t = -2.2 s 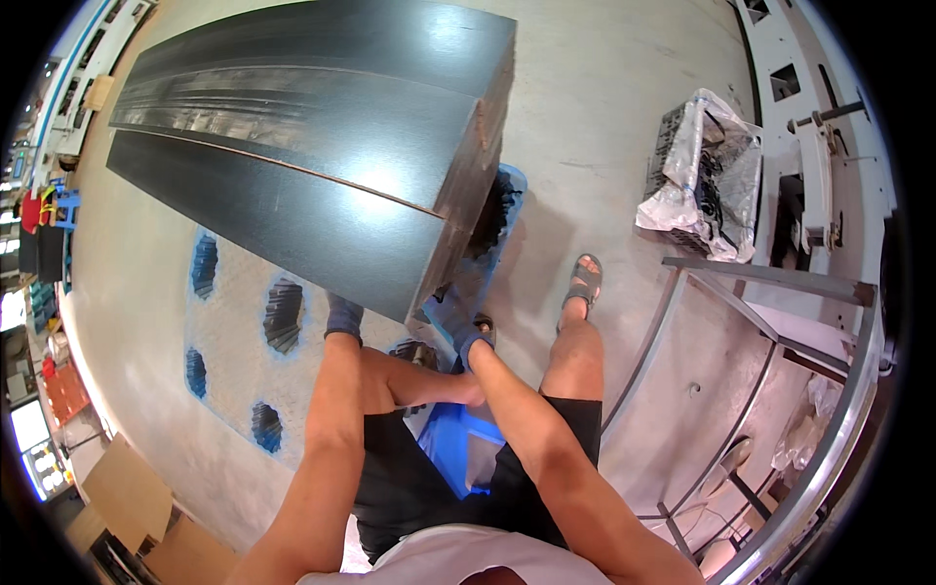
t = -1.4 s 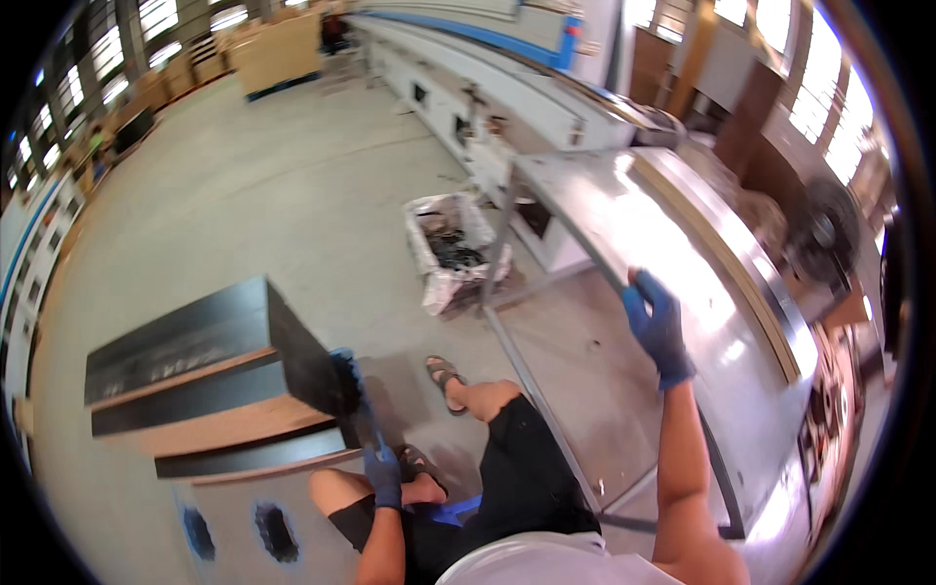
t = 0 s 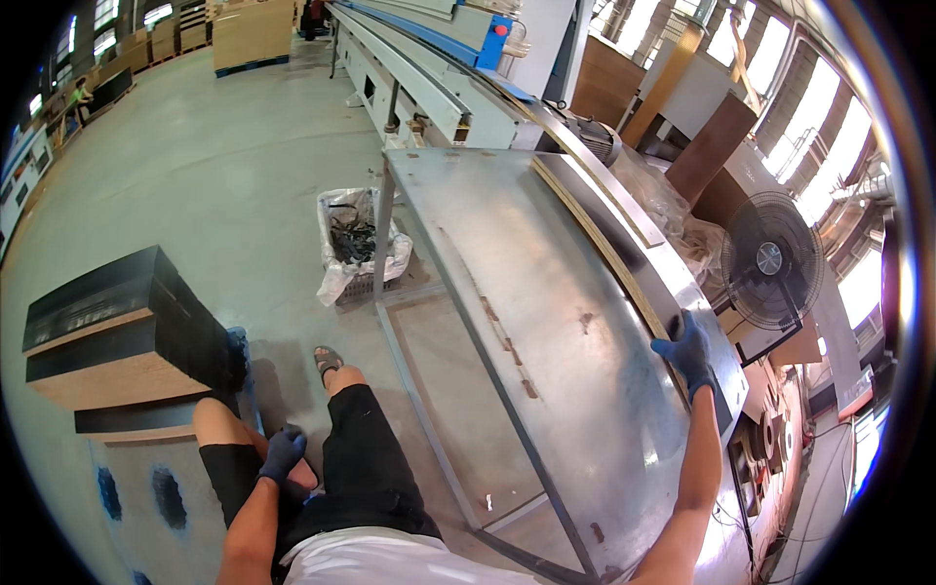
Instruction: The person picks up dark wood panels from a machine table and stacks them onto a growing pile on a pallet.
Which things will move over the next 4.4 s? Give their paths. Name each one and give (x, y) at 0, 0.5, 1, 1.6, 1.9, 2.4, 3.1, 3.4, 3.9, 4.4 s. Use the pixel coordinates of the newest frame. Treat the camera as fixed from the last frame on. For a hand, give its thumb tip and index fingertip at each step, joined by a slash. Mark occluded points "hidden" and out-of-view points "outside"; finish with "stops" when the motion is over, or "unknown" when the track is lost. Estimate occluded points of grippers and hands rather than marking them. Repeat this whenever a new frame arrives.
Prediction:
long dark wood panel: (641, 263) (515, 324) (252, 344) (133, 397) (133, 357) (124, 341) (131, 333) (124, 339) (97, 345) (87, 350)
left hand: (305, 438)/(305, 433) (407, 379)/(420, 363) (297, 344)/(312, 340) (155, 396)/(163, 391) (132, 357)/(141, 366) (135, 343)/(130, 374) (140, 332)/(130, 368) (140, 333)/(130, 368) stops
right hand: (657, 344)/(685, 310) (593, 450)/(632, 399) (474, 446)/(494, 383) (286, 399)/(257, 342) (212, 366)/(193, 319) (210, 330)/(202, 293) (305, 279)/(315, 296) (271, 288)/(282, 306) (195, 314)/(211, 332) (174, 324)/(194, 342)

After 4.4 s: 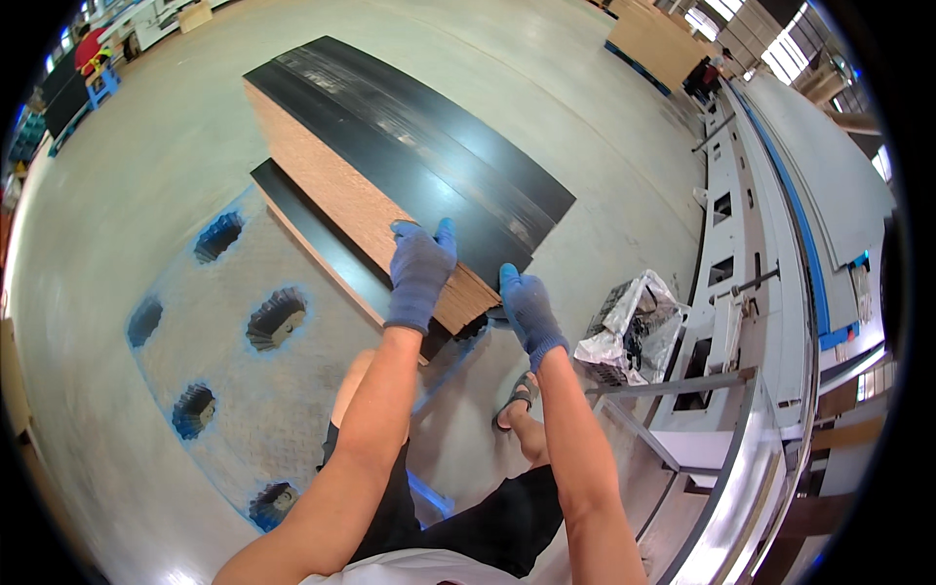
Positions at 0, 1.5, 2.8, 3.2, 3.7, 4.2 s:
left hand: (447, 224)/(392, 227) (471, 452)/(462, 447) (462, 455)/(455, 452) (446, 444)/(438, 444) (449, 449)/(440, 447) (459, 455)/(452, 451)
right hand: (506, 265)/(500, 296) (682, 543)/(691, 540) (711, 463)/(727, 459) (711, 457)/(722, 454) (701, 467)/(719, 459) (702, 467)/(720, 457)

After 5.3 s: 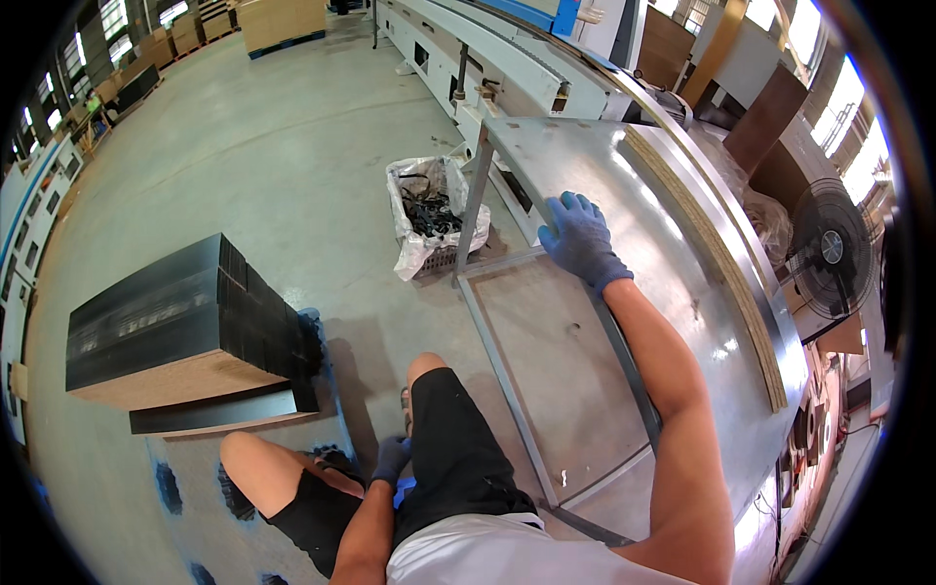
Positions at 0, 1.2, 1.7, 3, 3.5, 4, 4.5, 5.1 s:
bundle of five dark wood panels: (724, 256) (724, 256) (724, 256) (729, 254) (738, 260) (724, 238) (722, 231) (598, 316)
left hand: (411, 438)/(410, 440) (408, 437)/(409, 439) (409, 437)/(407, 439) (384, 455)/(381, 458) (391, 458)/(391, 460) (388, 468)/(383, 467) (396, 465)/(391, 465) (373, 247)/(402, 263)
right hand: (549, 230)/(552, 204) (545, 230)/(552, 205) (565, 212)/(571, 199) (772, 314)/(776, 305) (804, 344)/(808, 334) (726, 207)/(732, 226) (722, 210)/(723, 234) (684, 330)/(682, 330)

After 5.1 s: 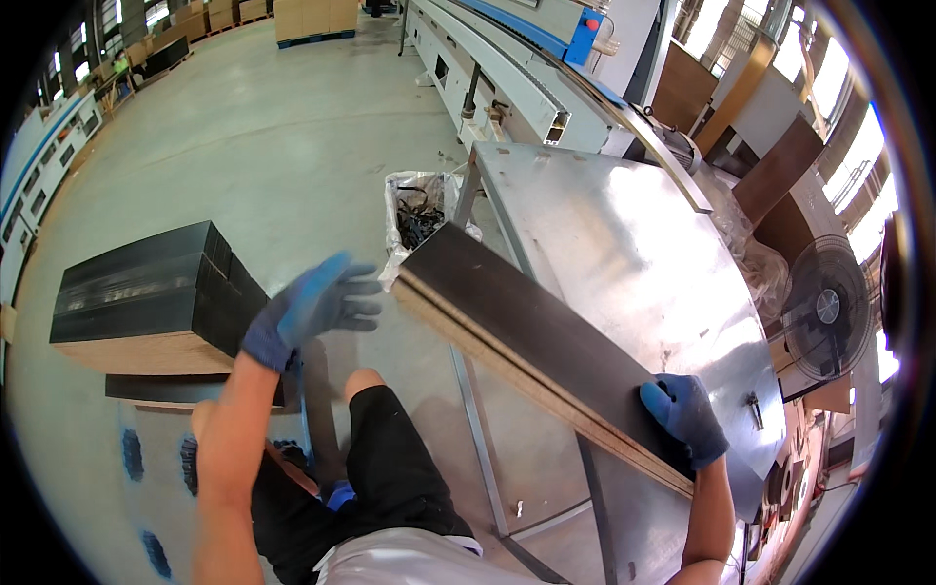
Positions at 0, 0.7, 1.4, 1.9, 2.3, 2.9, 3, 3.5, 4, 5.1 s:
bundle of five dark wood panels: (563, 358) (578, 423) (591, 427) (605, 433) (599, 427) (582, 409) (591, 415) (616, 440) (618, 439) (377, 401)
left hand: (352, 257)/(381, 277) (352, 302)/(367, 287) (428, 365)/(432, 267) (436, 364)/(446, 290) (438, 356)/(441, 277) (440, 358)/(447, 292) (436, 356)/(447, 301) (425, 349)/(429, 292) (420, 347)/(428, 295) (312, 358)/(347, 323)
right hand: (650, 386)/(651, 386) (621, 439)/(614, 412) (623, 489)/(667, 431) (632, 487)/(676, 427) (633, 485)/(681, 422) (652, 502)/(694, 437) (651, 498)/(693, 437) (649, 496)/(686, 437) (654, 497)/(692, 436) (592, 494)/(636, 413)

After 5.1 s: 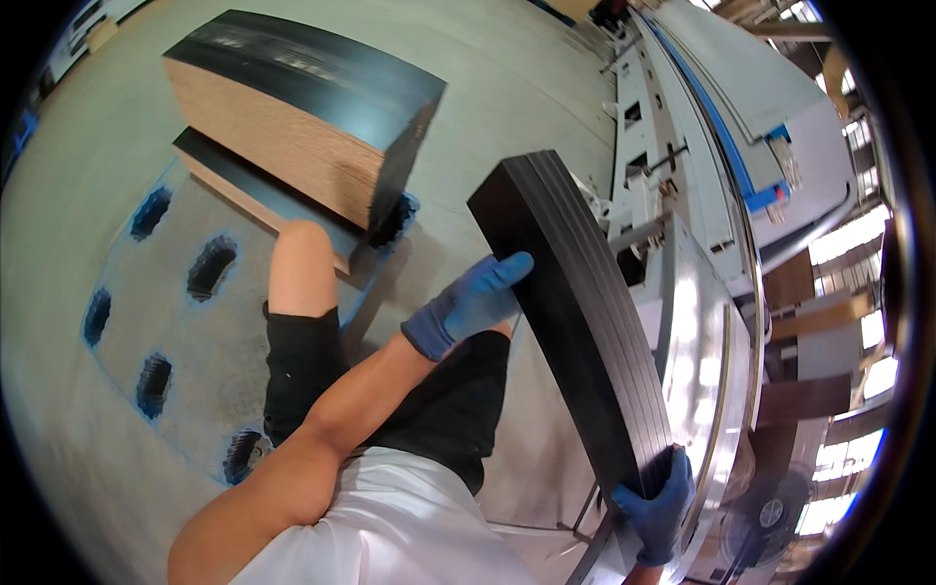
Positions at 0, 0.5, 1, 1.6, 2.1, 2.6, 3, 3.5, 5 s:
bundle of five dark wood panels: (585, 322) (385, 179) (319, 229) (313, 234) (302, 222) (295, 226) (280, 216) (266, 217) hidden
left hand: (524, 254)/(560, 248) (464, 271)/(471, 234) (328, 246)/(336, 238) (302, 241)/(308, 239) (265, 217)/(271, 216) (247, 197)/(254, 200) (246, 196)/(251, 198) (240, 208)/(249, 208) (590, 361)/(610, 346)
right hand: (620, 490)/(675, 445) (495, 286)/(533, 227) (345, 245)/(375, 232) (478, 352)/(470, 348) (420, 304)/(429, 297) (379, 285)/(380, 291) (368, 279)/(372, 281) (332, 266)/(338, 275) (694, 570)/(693, 571)

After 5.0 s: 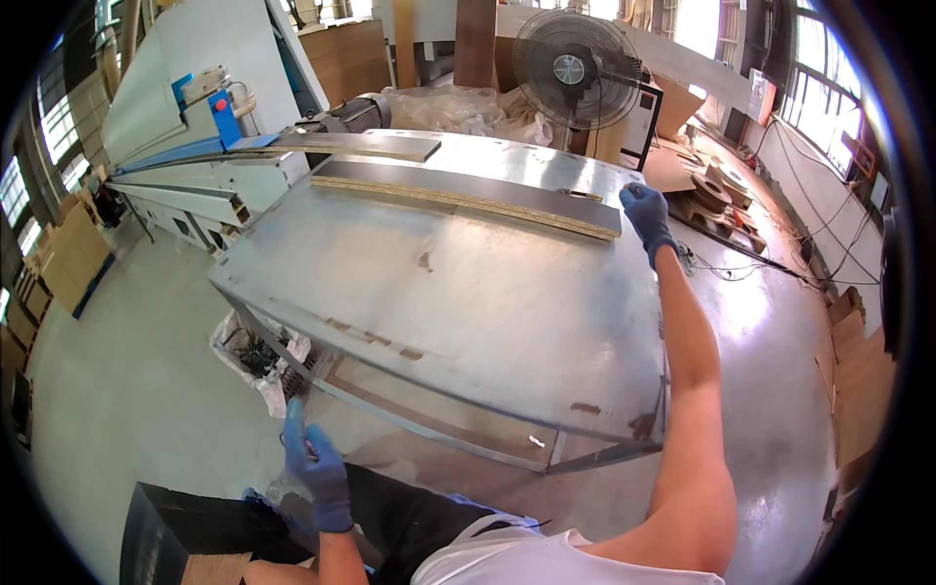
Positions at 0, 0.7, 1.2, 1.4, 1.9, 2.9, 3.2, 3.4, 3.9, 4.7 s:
small stack of dark wood panels: (468, 193) (477, 207) (463, 184) (463, 184) (463, 184) (463, 184) (463, 184) (463, 184) (463, 184) (437, 175)
left hand: (311, 428)/(295, 406) (422, 344)/(415, 317) (421, 338)/(416, 315) (420, 337)/(414, 313) (310, 490)/(297, 479) (366, 532)/(368, 528) (364, 531)/(368, 527) (365, 530)/(369, 527) (368, 528)/(374, 528) (384, 529)/(389, 531)
right hand: (626, 188)/(628, 186) (599, 191)/(604, 186) (621, 162)/(623, 168) (603, 117)/(602, 120) (413, 275)/(407, 268) (307, 332)/(294, 316) (304, 336)/(291, 319) (305, 336)/(293, 320) (346, 196)/(345, 185) (475, 174)/(489, 162)

